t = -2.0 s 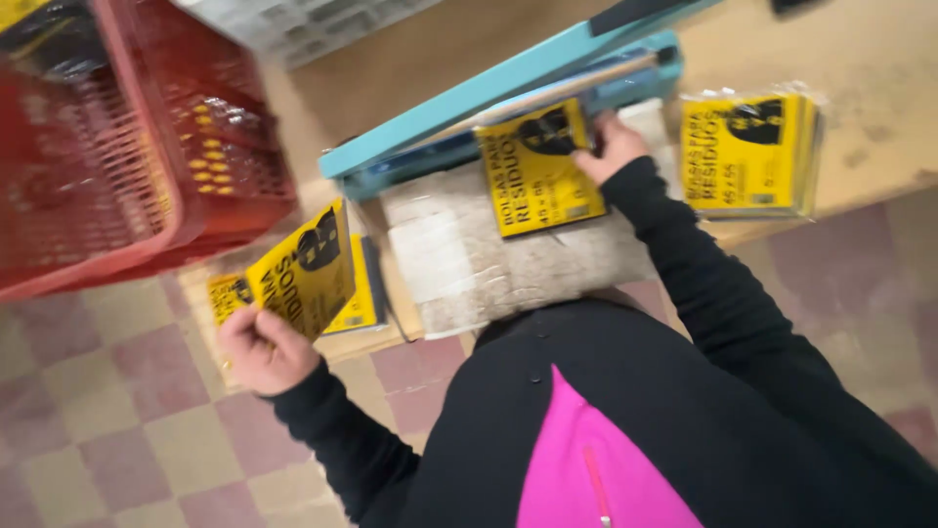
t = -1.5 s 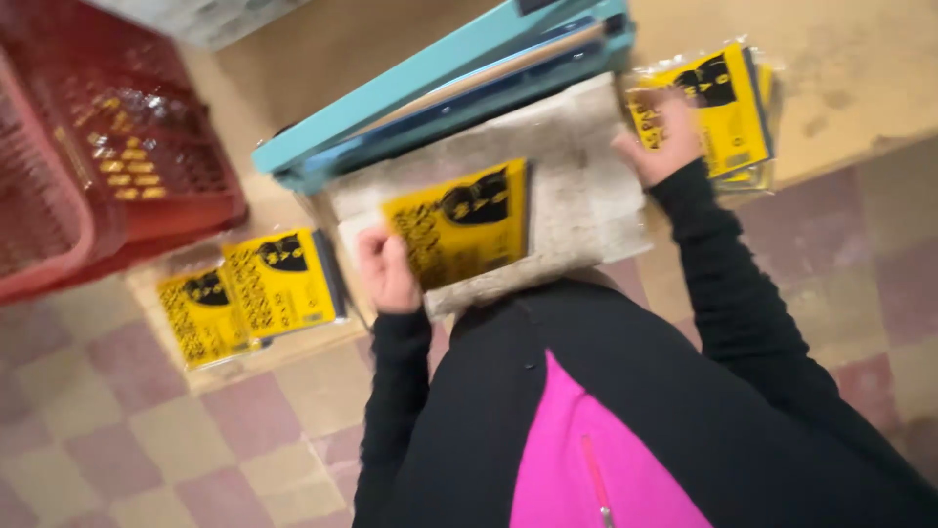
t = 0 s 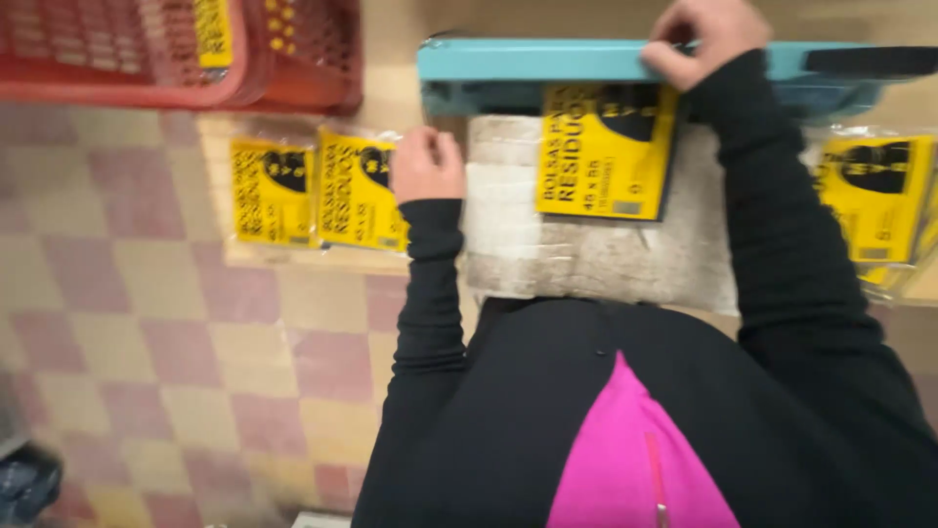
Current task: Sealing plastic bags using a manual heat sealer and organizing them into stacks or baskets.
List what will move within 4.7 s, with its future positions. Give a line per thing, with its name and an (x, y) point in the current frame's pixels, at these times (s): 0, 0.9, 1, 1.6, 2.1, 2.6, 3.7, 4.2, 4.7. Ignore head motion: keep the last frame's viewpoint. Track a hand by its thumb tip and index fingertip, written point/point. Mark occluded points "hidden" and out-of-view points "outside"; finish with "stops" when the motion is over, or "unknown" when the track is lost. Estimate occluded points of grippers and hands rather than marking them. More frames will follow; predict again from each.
teal manual heat sealer: (652, 66) (664, 55) (673, 52) (674, 67) (674, 67) (674, 67) (659, 75) (657, 74) (653, 83)
yellow trash bag packet: (605, 151) (605, 151) (605, 151) (596, 138) (880, 211) (869, 204) stops
yellow trash bag packet: (362, 191) (332, 180) (317, 175) (405, 230) (556, 224) (600, 160) stops
yellow trash bag packet: hidden (380, 205) (380, 205) (380, 205) (380, 205) (380, 205) (380, 205) (380, 205) (355, 202)
left hand: (442, 134)/(432, 138) (288, 177)/(268, 164) (283, 182)/(262, 163) (344, 235)/(331, 222) (481, 219)/(478, 207) (541, 137)/(528, 126) (455, 128)/(444, 135) (325, 174)/(311, 174) (307, 165)/(297, 170)
right hand: (655, 44)/(663, 39) (630, 28)/(647, 26) (634, 25)/(651, 21) (637, 118)/(672, 101) (881, 197)/(935, 190) (641, 117)/(670, 94) (665, 55)/(689, 43) (660, 60)/(679, 51) (661, 27)/(679, 23)

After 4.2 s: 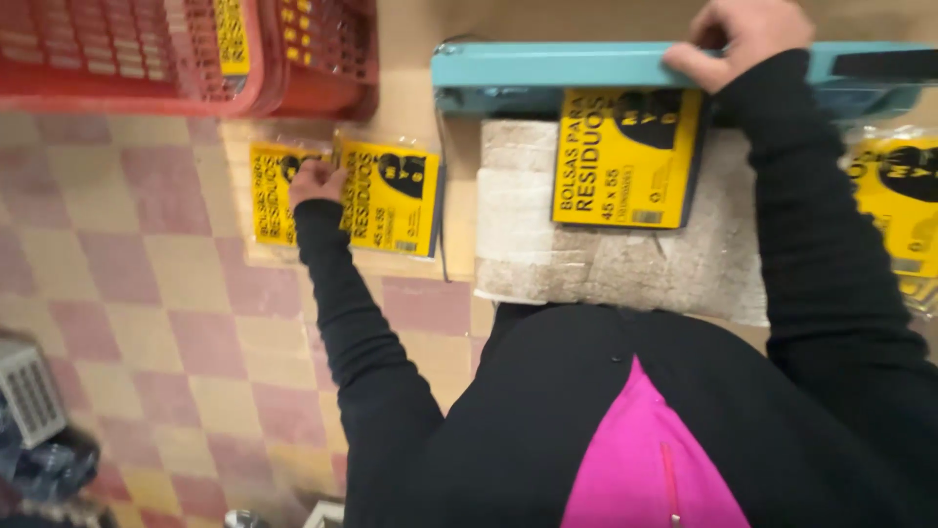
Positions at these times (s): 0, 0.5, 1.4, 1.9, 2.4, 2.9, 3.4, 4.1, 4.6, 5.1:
teal manual heat sealer: (682, 70) (679, 81) (701, 67) (701, 67) (701, 67) (677, 73) (680, 72) (685, 76) (680, 50) (680, 50)
yellow trash bag packet: (626, 157) (626, 157) (869, 184) (908, 214) (908, 214) (908, 214) (908, 214) (908, 214) (908, 214) hidden
yellow trash bag packet: (388, 198) (374, 201) (607, 264) (618, 168) (630, 153) (631, 156) (632, 157) (632, 157) (639, 136) (898, 206)
yellow trash bag packet: hidden hidden (385, 205) (385, 205) (385, 205) (385, 205) (385, 205) (362, 214) (443, 241) (634, 237)
left hand: (343, 172)/(329, 172) (325, 163)/(315, 168) (494, 222)/(486, 210) (545, 129)/(535, 119) (565, 104)/(548, 105) (574, 112)/(556, 115) (359, 190)/(331, 184) (333, 215)/(316, 201) (389, 238)/(373, 227) (562, 226)/(560, 208)
right hand: (684, 55)/(704, 45) (686, 22)/(705, 17) (909, 175)/outside (674, 109)/(692, 88) (676, 67)/(696, 62) (677, 45)/(702, 34) (693, 54)/(711, 47) (715, 12)/(721, 20) (690, 122)/(717, 101) (817, 179)/(870, 153)

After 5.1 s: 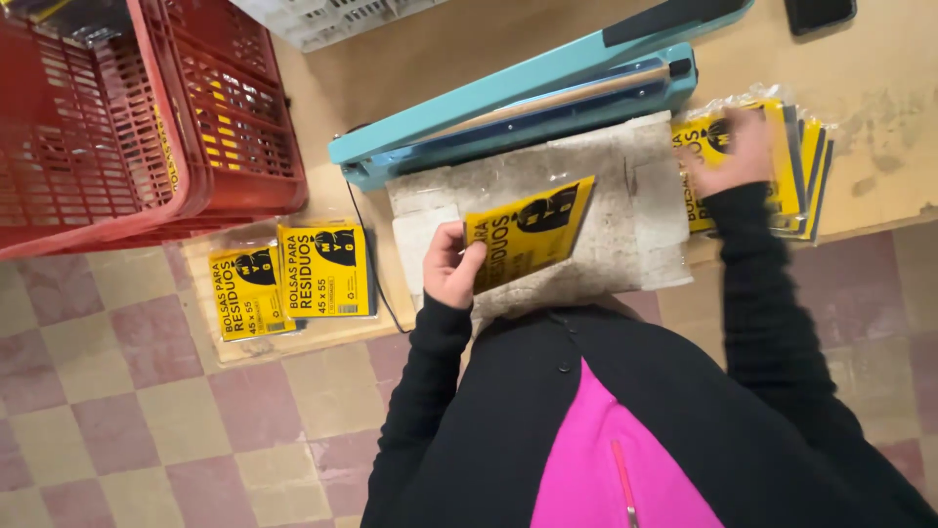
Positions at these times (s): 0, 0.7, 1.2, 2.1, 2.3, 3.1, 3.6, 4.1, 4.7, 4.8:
teal manual heat sealer: (516, 91) (516, 91) (524, 99) (535, 111) (536, 110) (508, 103) (508, 103) (508, 103) (505, 94) (514, 94)
yellow trash bag packet: (528, 232) (513, 168) (517, 159) (512, 177) (512, 177) (504, 174) (738, 171) stops
yellow trash bag packet: (325, 270) (325, 270) (325, 270) (325, 270) (303, 249) (269, 267) (495, 235) (495, 191) (501, 175) (501, 173)
left hand: (478, 244)/(472, 230) (470, 166)/(455, 149) (472, 155)/(454, 132) (310, 273)/(287, 277) (295, 271)/(280, 277) (278, 292)/(258, 289) (455, 248)/(449, 237) (449, 177)/(438, 177) (451, 163)/(439, 167) (451, 163)/(439, 165)
right hand: (681, 159)/(710, 127) (546, 128)/(566, 91) unknown

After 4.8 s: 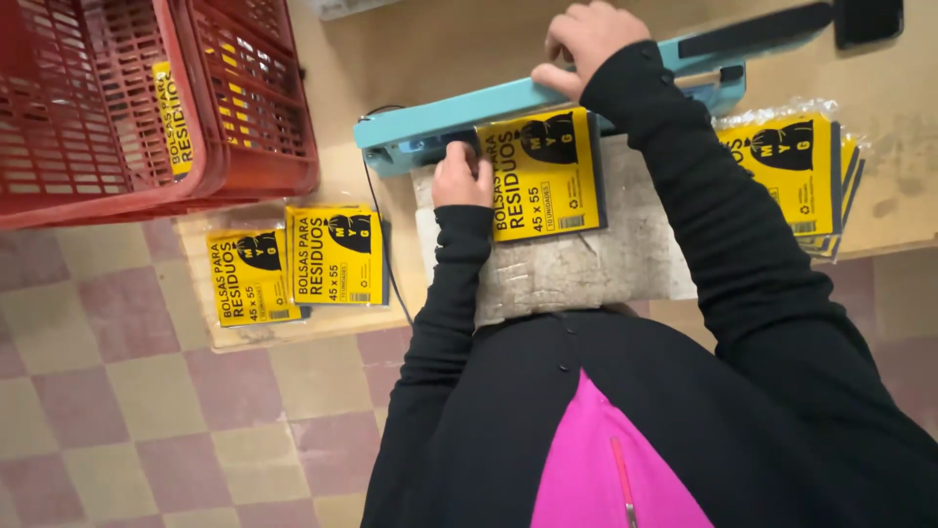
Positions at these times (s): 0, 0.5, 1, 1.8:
teal manual heat sealer: (564, 88) (561, 104) (564, 105) (590, 127)
yellow trash bag packet: (542, 173) (541, 179) (545, 176) (583, 214)
left hand: (485, 155)/(472, 157) (493, 184)/(466, 183) (518, 173)/(474, 154) (527, 203)/(515, 202)
right hand: (539, 70)/(564, 52) (545, 93)/(568, 77) (542, 90)/(568, 78) (628, 179)/(648, 166)

